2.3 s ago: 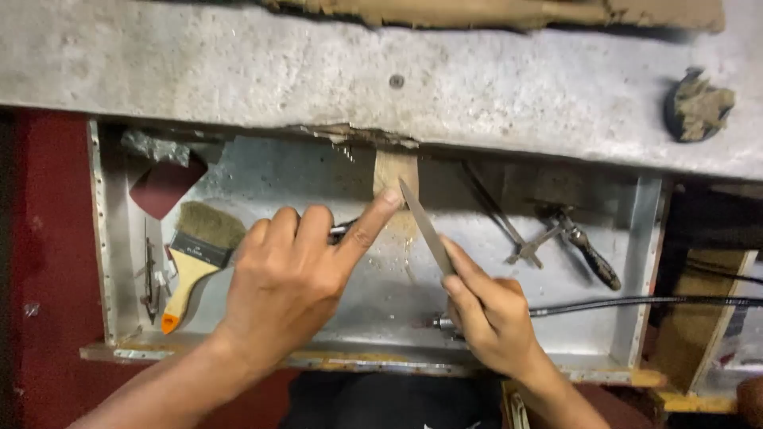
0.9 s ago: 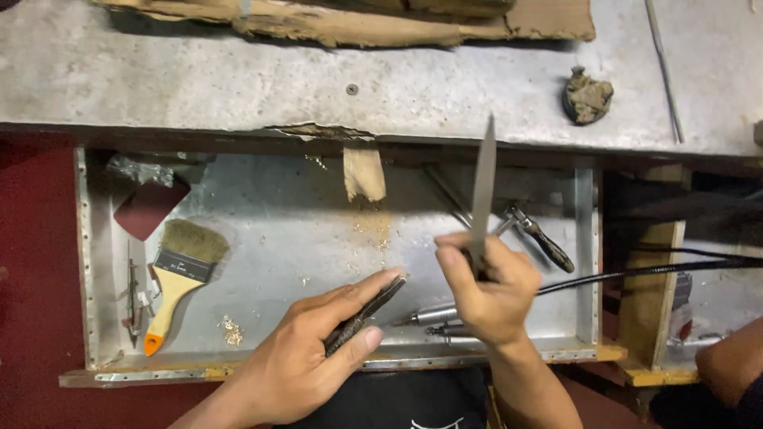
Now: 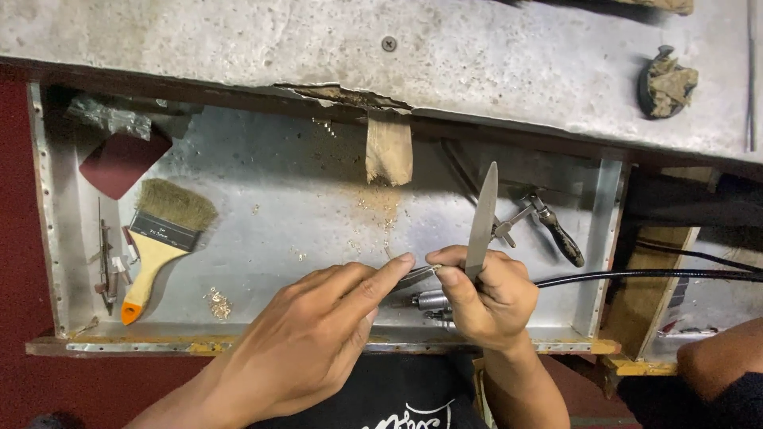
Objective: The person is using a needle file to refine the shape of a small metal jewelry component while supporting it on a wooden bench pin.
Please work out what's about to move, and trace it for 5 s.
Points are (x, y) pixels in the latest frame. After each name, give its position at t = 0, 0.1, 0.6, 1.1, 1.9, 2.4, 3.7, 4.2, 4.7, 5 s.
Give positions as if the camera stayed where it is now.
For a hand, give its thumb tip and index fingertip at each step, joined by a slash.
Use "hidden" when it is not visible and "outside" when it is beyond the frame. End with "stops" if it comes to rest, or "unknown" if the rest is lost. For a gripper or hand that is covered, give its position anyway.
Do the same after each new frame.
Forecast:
pointed steel file: (482, 226) (478, 219) (416, 221) (422, 222) (421, 191) (426, 211) (423, 189) (420, 223) (414, 229) (425, 222)
tiny metal jewelry piece: (436, 268) (433, 263) (394, 190) (395, 187) (398, 182) (399, 187) (399, 183) (400, 187) (399, 188) (394, 190)
left hand: (369, 316)/(409, 257) (368, 312)/(407, 251) (357, 252)/(380, 186) (344, 249)/(385, 183) (343, 253)/(385, 185) (333, 254)/(384, 188) (339, 252)/(385, 186) stops
right hand: (443, 269)/(435, 257) (441, 264)/(432, 252) (421, 271)/(427, 234) (423, 270)/(428, 238) (422, 247)/(431, 211) (434, 262)/(437, 227) (420, 253)/(433, 215) (419, 271)/(431, 236) (410, 282)/(423, 248) (435, 269)/(434, 235)

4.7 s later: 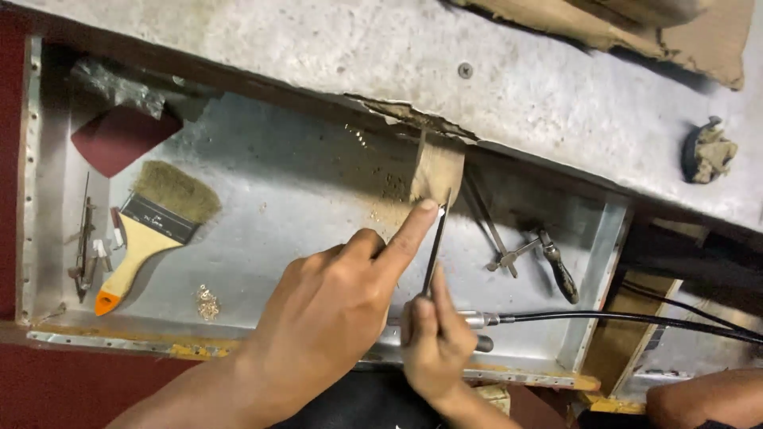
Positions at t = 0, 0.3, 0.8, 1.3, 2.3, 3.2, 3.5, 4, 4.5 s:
pointed steel file: (435, 250) (448, 244) (500, 241) (458, 225) (441, 208) (444, 242) (452, 237) (442, 205) (444, 232)
small dark-handled pliers: hidden hidden (390, 326) (361, 235) (389, 231) stops
tiny metal jewelry piece: (441, 211) (435, 212) (461, 284) (436, 203) (446, 210) (449, 208) (450, 208) (449, 207) hidden
left hand: (369, 272)/(428, 209) (371, 267)/(423, 205) (378, 351)/(446, 275) (364, 243)/(424, 204) (377, 230)/(437, 194) (369, 233)/(437, 194) (380, 234)/(438, 195) (384, 235)/(440, 194) (377, 236)/(437, 194)
right hand: (425, 304)/(444, 271) (453, 294)/(455, 259) (461, 289)/(464, 266) (466, 285)/(469, 241) (465, 261)/(456, 243) (461, 297)/(461, 278) (461, 286)/(464, 265) (476, 257)/(459, 238) (461, 281)/(457, 265)

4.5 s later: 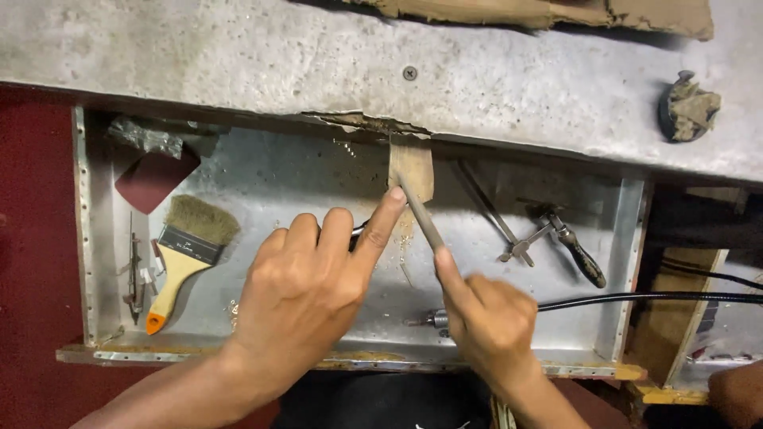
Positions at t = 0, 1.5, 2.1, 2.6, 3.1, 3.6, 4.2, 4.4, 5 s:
pointed steel file: (428, 226) (422, 209) (441, 234) (481, 222) (473, 210) (433, 234) (445, 234) (428, 235) (437, 243)
small dark-handled pliers: (358, 231) (359, 233) (359, 230) (395, 292) hidden hidden hidden hidden hidden
tiny metal jewelry piece: hidden hidden (417, 201) (435, 274) (419, 233) (403, 193) (407, 196) (404, 194) (411, 208)
left hand: (343, 235)/(397, 190) (346, 234)/(404, 190) (340, 231)/(405, 190) (371, 321)/(411, 262) (367, 306)/(402, 247) (349, 241)/(396, 190) (327, 239)/(398, 186) (344, 257)/(393, 183) (372, 265)/(399, 201)
right hand: (452, 272)/(441, 256) (449, 250)/(442, 233) (456, 282)/(464, 250) (448, 277)/(454, 248) (434, 263)/(441, 234) (449, 292)/(447, 251) (465, 278)/(461, 241) (437, 289)/(439, 252) (443, 294)/(450, 256)

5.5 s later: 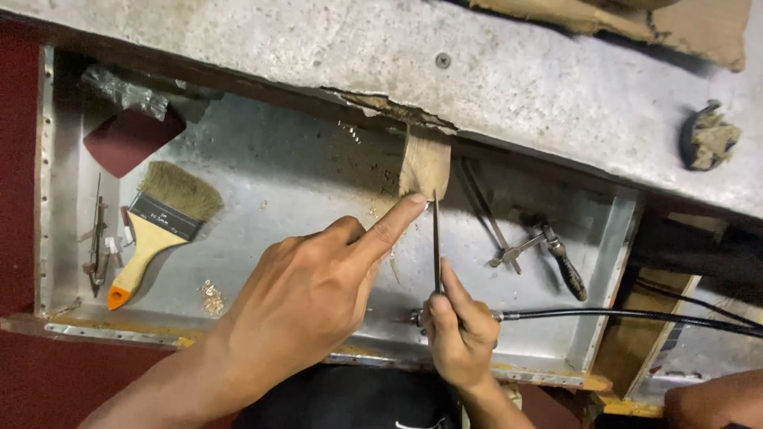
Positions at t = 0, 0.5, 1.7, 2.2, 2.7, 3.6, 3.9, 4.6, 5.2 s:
pointed steel file: (436, 248) (435, 215) (443, 228) (439, 233) (431, 225) (525, 206) (562, 244) (496, 274) (473, 233)
small dark-handled pliers: hidden hidden hidden hidden hidden (413, 276) (424, 304) (425, 336) (351, 231)
tiny metal jewelry piece: (428, 203) (427, 201) (426, 202) (426, 204) (427, 203) (445, 268) (452, 293) (459, 321) (421, 206)
left hand: (368, 261)/(416, 194) (374, 262)/(415, 197) (360, 259)/(413, 195) (367, 259)/(416, 198) (371, 261)/(416, 196) (380, 300)/(432, 253) (389, 334)/(441, 279) (398, 356)/(457, 311) (358, 264)/(409, 203)
right hand: (437, 299)/(449, 265) (426, 271)/(443, 234) (456, 274)/(456, 237) (442, 280)/(450, 247) (420, 279)/(439, 244) (473, 279)/(483, 245) (497, 295)/(495, 286) (460, 320)/(455, 303) (468, 292)/(494, 255)

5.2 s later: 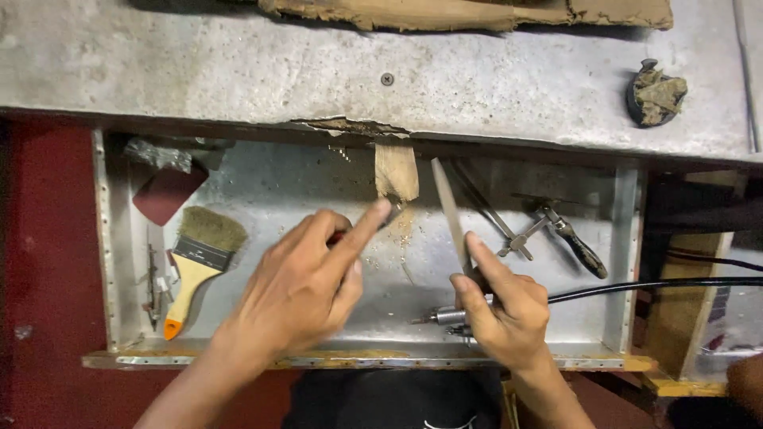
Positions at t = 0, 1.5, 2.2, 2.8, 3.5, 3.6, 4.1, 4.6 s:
pointed steel file: (454, 224) (460, 245) (434, 238) (455, 258) (474, 218) (492, 199) (483, 202) (496, 214)
small dark-handled pliers: (339, 237) (352, 231) (348, 225) (391, 306) (417, 296) (416, 289) (394, 321) (396, 319)
tiny metal jewelry piece: (397, 206) (404, 204) (404, 200) (441, 271) (451, 283) (459, 278) (451, 282) (452, 287)
left hand: (352, 266)/(382, 205) (335, 225)/(398, 200) (327, 221)/(395, 196) (386, 318)/(429, 260) (371, 330)/(428, 273) (376, 320)/(428, 265) (391, 331)/(437, 269) (390, 339)/(442, 276)
right hand: (459, 279)/(476, 240) (469, 288)/(477, 258) (452, 293)/(461, 266) (451, 296)/(461, 264) (457, 286)/(458, 277) (465, 279)/(460, 279) (459, 286)/(452, 287) (456, 289)/(456, 281)

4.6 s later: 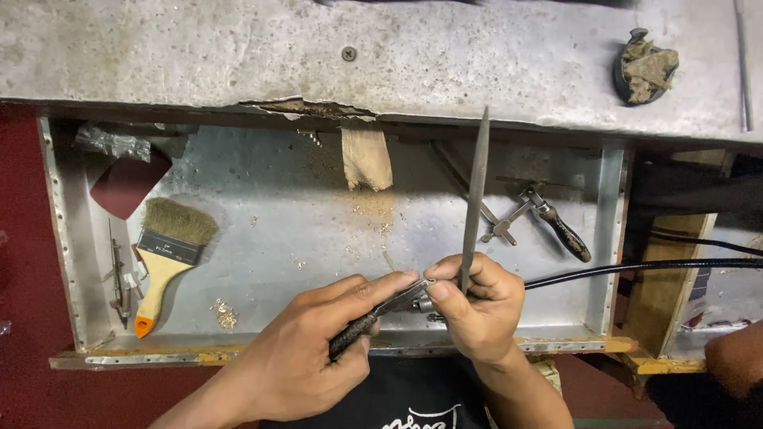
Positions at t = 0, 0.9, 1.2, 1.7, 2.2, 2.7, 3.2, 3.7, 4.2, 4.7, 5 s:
pointed steel file: (475, 203) (391, 231) (386, 223) (392, 236) (396, 230) (393, 226) (399, 218) (402, 231) (386, 220) (376, 201) (378, 201)
small dark-handled pliers: (367, 319) (293, 216) (295, 214) (296, 213) (300, 213) stops
tiny metal jewelry piece: (428, 282) (350, 187) (351, 186) (352, 184) (354, 183) (357, 182) (355, 183) (358, 183) hidden hidden hidden
left hand: (362, 339)/(416, 272) (276, 210)/(339, 177) (278, 209)/(341, 176) (276, 209)/(341, 174) (285, 203)/(345, 173) (284, 206)/(342, 173) (281, 205)/(346, 171) (270, 211)/(346, 175) stops
right hand: (433, 283)/(434, 274) (422, 290)/(423, 265) (414, 278)/(414, 254) (421, 294)/(423, 265) (428, 281)/(425, 259) (426, 277)/(423, 246) (433, 269)/(434, 235) (436, 284)/(432, 262) (416, 273)/(416, 245) (412, 255)/(410, 230) (413, 255)/(412, 226)

